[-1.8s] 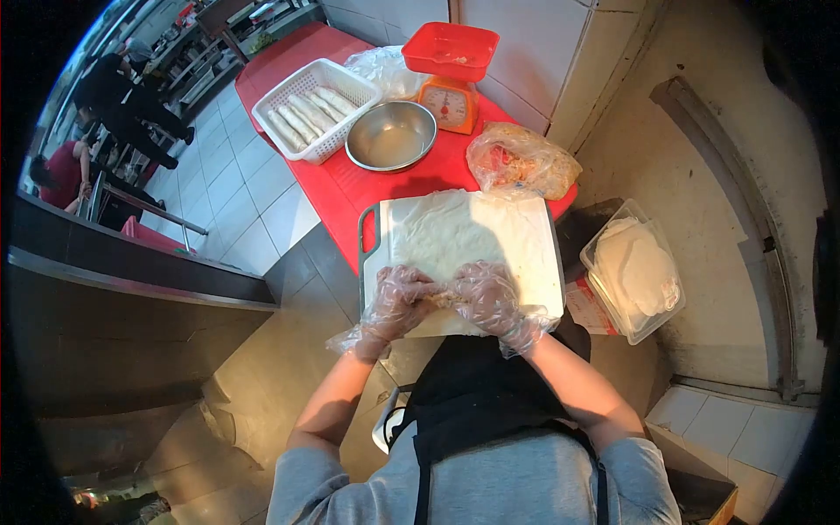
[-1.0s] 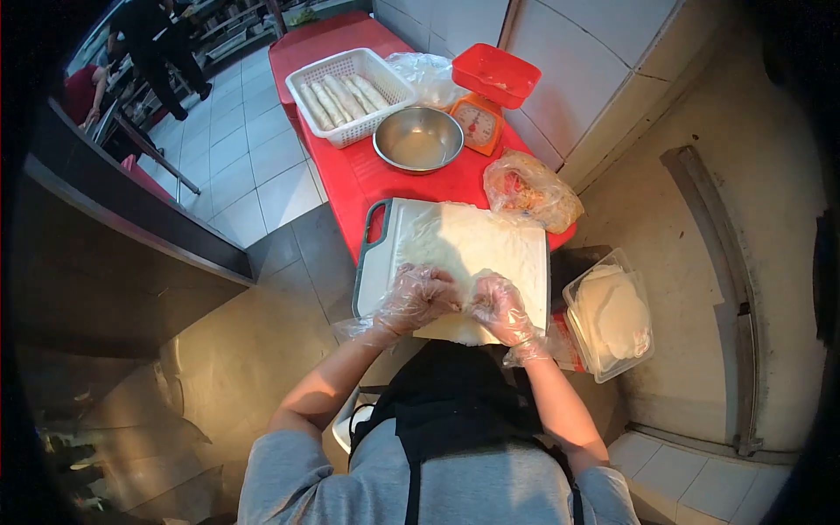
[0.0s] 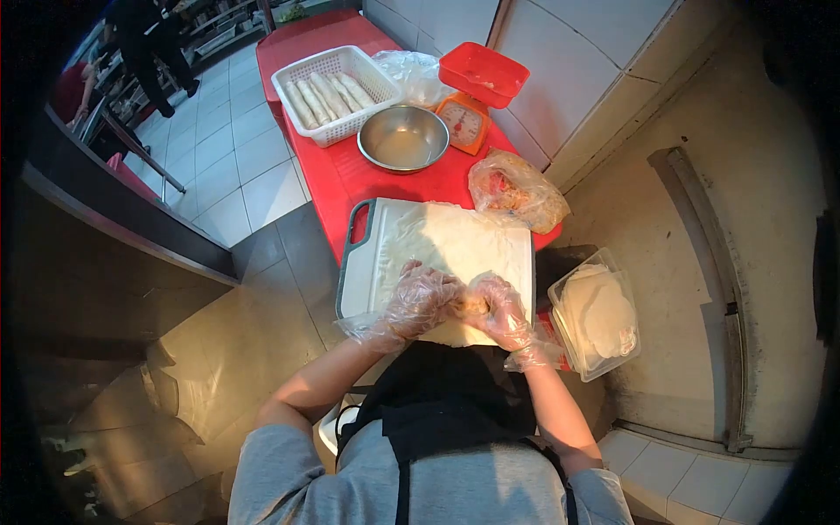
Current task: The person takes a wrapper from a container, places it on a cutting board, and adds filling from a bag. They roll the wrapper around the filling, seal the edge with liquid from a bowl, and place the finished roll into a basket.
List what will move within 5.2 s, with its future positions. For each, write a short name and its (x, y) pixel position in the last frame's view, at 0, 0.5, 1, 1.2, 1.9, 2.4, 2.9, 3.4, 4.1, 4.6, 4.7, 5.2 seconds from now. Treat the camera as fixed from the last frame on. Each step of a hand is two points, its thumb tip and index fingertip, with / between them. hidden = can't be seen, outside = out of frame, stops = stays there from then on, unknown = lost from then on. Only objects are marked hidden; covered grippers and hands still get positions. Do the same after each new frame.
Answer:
strip of orange-pink filling: (462, 304) (467, 307) (474, 306) (475, 308) (496, 312) (484, 306) (440, 294) (421, 283) (403, 281) (410, 293) (419, 295) (440, 296)
left hand: (454, 310)/(458, 298) (459, 313)/(462, 303) (458, 313)/(464, 305) (466, 315)/(473, 303) (484, 316)/(492, 303) (468, 314)/(475, 291) (418, 313)/(427, 265) (396, 307)/(406, 259) (371, 298)/(373, 279) (388, 310)/(399, 281) (389, 311)/(400, 283) (396, 309)/(405, 285)
right hand: (466, 315)/(468, 296) (476, 315)/(479, 296) (484, 318)/(485, 298) (489, 321)/(483, 298) (504, 318)/(503, 305) (505, 330)/(517, 286) (435, 327)/(435, 291) (411, 308)/(412, 290) (409, 302)/(411, 290) (405, 312)/(410, 287) (412, 311)/(417, 287) (432, 312)/(435, 294)

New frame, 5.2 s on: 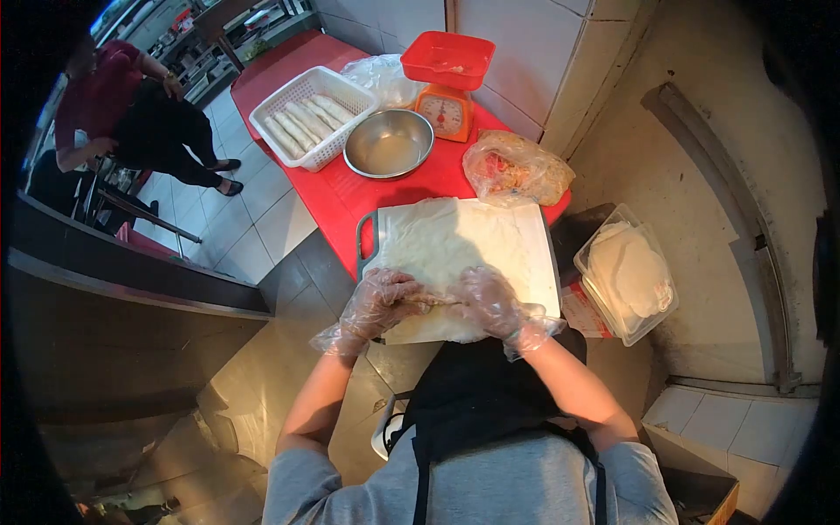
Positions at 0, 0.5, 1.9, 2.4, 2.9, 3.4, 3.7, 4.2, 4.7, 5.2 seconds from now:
strip of orange-pink filling: (442, 299) (450, 303) (503, 306) (439, 302) (434, 302) (434, 302) (434, 302) (434, 302) (434, 302) (471, 292)
left hand: (418, 314)/(421, 288) (422, 309)/(408, 262) (496, 314)/(500, 297) (511, 315)/(522, 286) (428, 306)/(432, 267) (387, 263)/(374, 225) (393, 230)/(383, 209) (412, 222)/(409, 214) (408, 290)/(390, 257) (437, 312)/(436, 292)
right hand: (454, 309)/(453, 291) (470, 314)/(472, 290) (518, 315)/(520, 293) (531, 301)/(530, 292) (535, 294)/(529, 280) (516, 273)/(527, 249) (489, 263)/(497, 259) (536, 227)/(545, 215) (538, 262)/(536, 242) (506, 305)/(499, 285)

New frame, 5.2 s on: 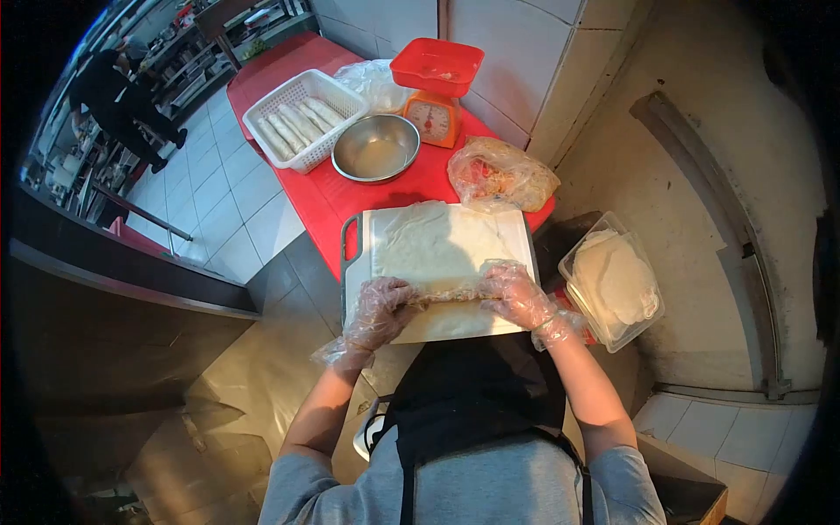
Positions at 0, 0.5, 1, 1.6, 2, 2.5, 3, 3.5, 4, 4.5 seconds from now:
strip of orange-pink filling: (449, 294) (441, 294) (437, 306) hidden hidden hidden hidden hidden hidden hidden
left hand: (417, 313)/(417, 294) (398, 315)/(398, 293) (435, 384)/(442, 364) (438, 302)/(445, 272) (437, 281)/(453, 264) (444, 262)/(468, 252) (490, 261)/(507, 254) (489, 256)/(507, 252) (459, 305)/(469, 294) (446, 311)/(441, 296)
right hand: (485, 309)/(479, 289) (474, 347)/(464, 316) (473, 327)/(467, 318) (461, 285)/(466, 275) (452, 307)/(456, 287) (401, 314)/(399, 291) (452, 314)/(452, 289) (489, 319)/(488, 299) (479, 320)/(476, 294) (474, 307)/(473, 296)

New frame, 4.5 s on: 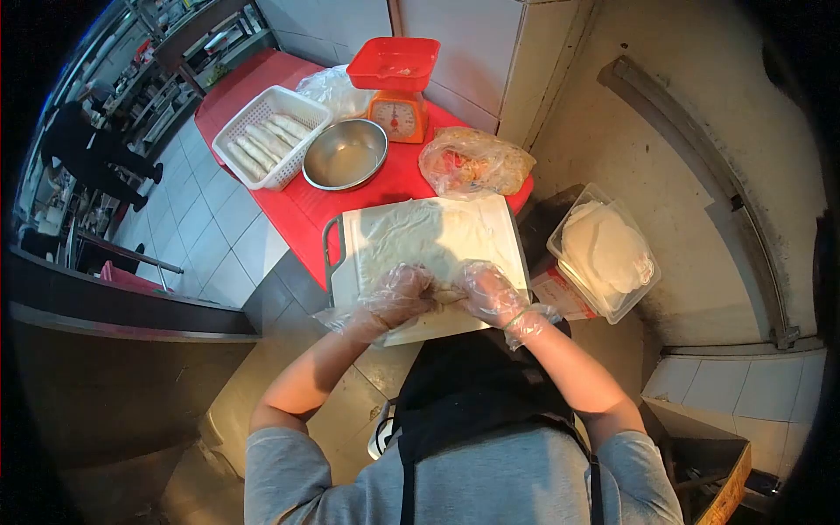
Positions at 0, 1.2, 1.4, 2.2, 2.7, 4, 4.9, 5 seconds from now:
left hand: (436, 307)/(429, 293) (417, 300)/(421, 282) (411, 302)/(413, 285) (406, 306)/(408, 286) (381, 301)/(381, 281) (363, 281)/(323, 244) stops
right hand: (465, 298)/(461, 288) (443, 302)/(443, 280) (439, 304)/(434, 286) (483, 297)/(483, 289) (462, 285)/(466, 270) (423, 257)/(416, 212) (332, 182)/(332, 163) (330, 178)/(331, 159)

